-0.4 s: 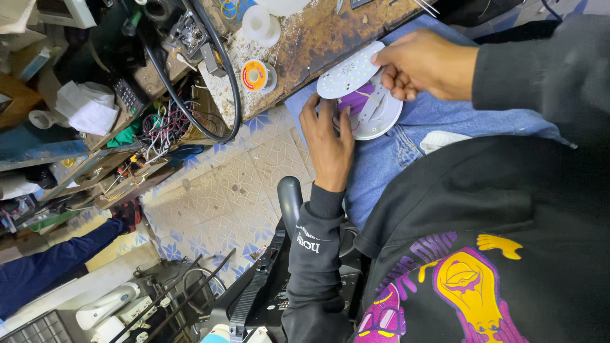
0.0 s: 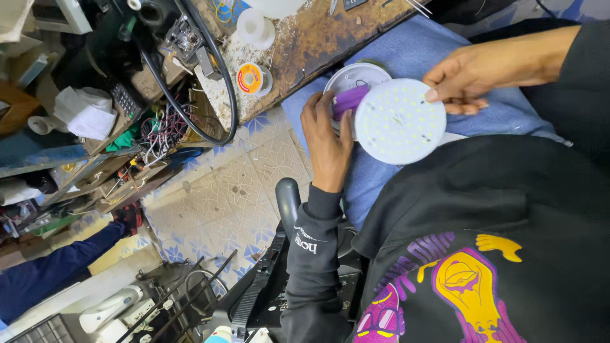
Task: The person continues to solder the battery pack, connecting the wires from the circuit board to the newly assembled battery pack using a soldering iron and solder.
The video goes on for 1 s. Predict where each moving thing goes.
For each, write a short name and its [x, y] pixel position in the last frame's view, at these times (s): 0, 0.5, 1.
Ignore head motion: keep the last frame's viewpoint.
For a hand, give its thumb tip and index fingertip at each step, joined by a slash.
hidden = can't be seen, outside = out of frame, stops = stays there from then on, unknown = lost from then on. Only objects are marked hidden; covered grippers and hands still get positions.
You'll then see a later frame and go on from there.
round white LED board: [400, 121] [432, 115] [432, 115]
round white lamp housing: [358, 93] [366, 108] [364, 114]
left hand: [347, 118]/[334, 97] [351, 117]/[341, 107] [354, 118]/[348, 107]
right hand: [428, 107]/[445, 116] [466, 80]/[492, 79] [374, 123]/[363, 106]

